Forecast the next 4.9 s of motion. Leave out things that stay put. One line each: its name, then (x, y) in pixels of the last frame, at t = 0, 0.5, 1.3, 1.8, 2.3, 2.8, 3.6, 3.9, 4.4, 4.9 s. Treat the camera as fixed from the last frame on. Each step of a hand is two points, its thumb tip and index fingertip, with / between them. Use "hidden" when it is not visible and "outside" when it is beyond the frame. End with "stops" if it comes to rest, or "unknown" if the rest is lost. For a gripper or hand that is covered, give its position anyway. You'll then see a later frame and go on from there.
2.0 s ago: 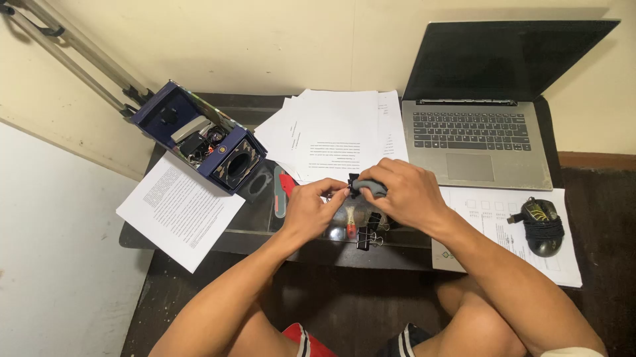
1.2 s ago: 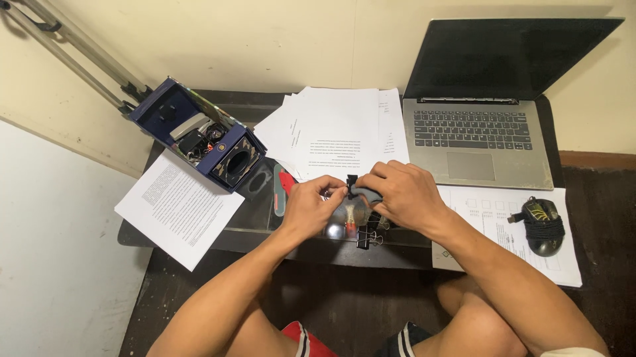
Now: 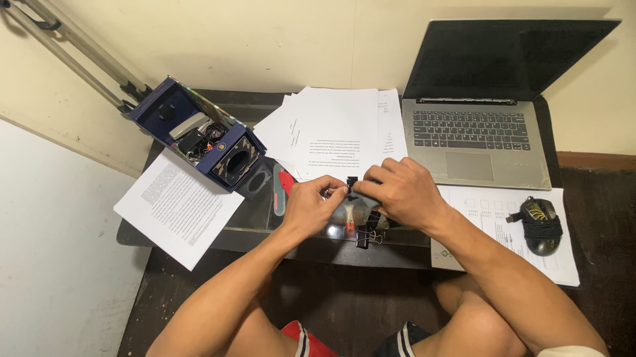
gray cleaning cloth: (366, 199) (363, 202) (366, 192) (367, 191) (374, 181) (379, 176) (373, 186) stops
right hand: (364, 202)/(364, 188) (363, 205)/(362, 191) (366, 196)/(365, 180) (370, 196)/(364, 178) (367, 179)/(371, 169) (370, 177)/(372, 166) (360, 187)/(358, 176) stops

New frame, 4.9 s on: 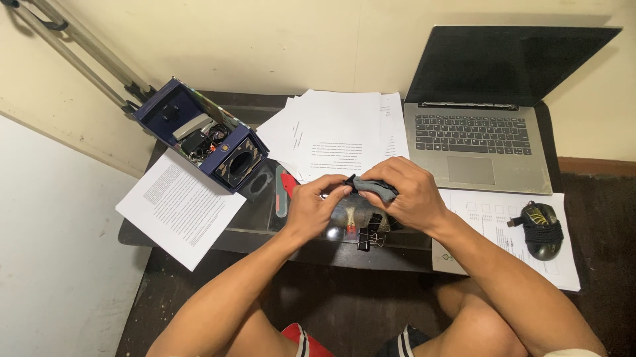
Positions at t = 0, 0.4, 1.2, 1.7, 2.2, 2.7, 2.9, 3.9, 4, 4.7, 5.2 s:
black binder clip: (351, 182) (352, 182) (351, 184) (354, 183) (349, 182) (351, 186) (351, 186) (351, 192) (350, 192) stops

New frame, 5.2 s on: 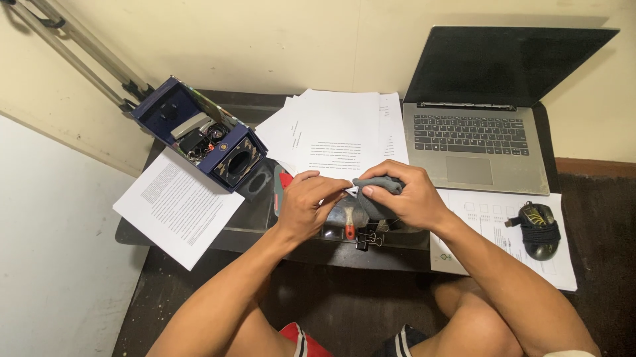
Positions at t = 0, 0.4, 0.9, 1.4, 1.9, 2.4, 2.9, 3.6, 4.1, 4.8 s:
black binder clip: (344, 193) (345, 194) (347, 193) (346, 187) (339, 189) (343, 196) (334, 181) (349, 193) (345, 188) (352, 193)
gray cleaning cloth: (378, 187) (378, 189) (376, 188) (373, 193) (364, 204) (365, 197) (368, 206) (371, 186) (369, 186) (375, 184)
left hand: (344, 193)/(348, 187) (345, 193)/(349, 186) (343, 193)/(348, 186) (342, 189)/(342, 184) (334, 180)/(336, 186) (339, 188)/(340, 194) (328, 173)/(331, 177) (344, 193)/(344, 186) (342, 188)/(341, 178) (348, 192)/(349, 183)
right hand: (365, 189)/(362, 178) (364, 191)/(361, 180) (364, 189)/(361, 178) (358, 193)/(355, 182) (353, 202)/(350, 196) (352, 199)/(350, 190) (357, 210)/(354, 202) (360, 189)/(358, 173) (358, 194)/(355, 172) (362, 187)/(360, 168)

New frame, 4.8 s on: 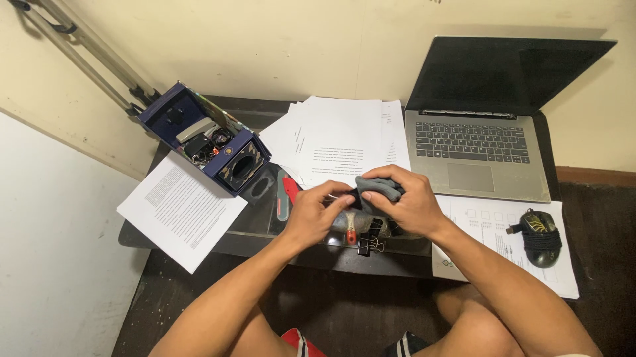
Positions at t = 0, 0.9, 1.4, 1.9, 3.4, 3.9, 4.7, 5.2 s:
black binder clip: (355, 198) (356, 194) (356, 192) (360, 189) (362, 180) (359, 178) stops
left hand: (352, 198)/(353, 188) (355, 196)/(354, 187) (354, 195)/(355, 186) (359, 192)/(360, 182) (360, 183)/(361, 174) (356, 182)/(356, 171) stops

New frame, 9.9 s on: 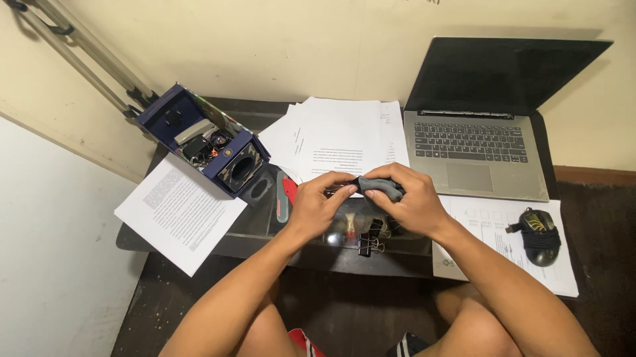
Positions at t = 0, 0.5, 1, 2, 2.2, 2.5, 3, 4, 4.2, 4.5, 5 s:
black binder clip: (356, 184) (356, 185) (358, 187) (368, 189) (366, 190) (366, 190) (361, 195) (349, 185) (349, 184) (348, 187) (355, 199)
gray cleaning cloth: (381, 188) (380, 189) (381, 197) (386, 198) (384, 199) (383, 200) stops
left hand: (353, 188)/(355, 178) (354, 189)/(356, 180) (355, 188)/(354, 177) (338, 187)/(340, 178) (338, 182)/(333, 174) (341, 183)/(338, 176) (354, 200)/(353, 187) (336, 183)/(336, 177) (336, 183)/(334, 176) (339, 185)/(343, 178) (344, 194)/(350, 187)
right hand: (369, 190)/(366, 176) (370, 191)/(366, 177) (368, 201)/(364, 183) (375, 197)/(366, 188) (372, 199)/(364, 190) (372, 198)/(364, 189) (370, 201)/(361, 190) (370, 199)/(369, 189) (369, 202)/(368, 193) (365, 203)/(361, 190) (364, 203)/(359, 187)

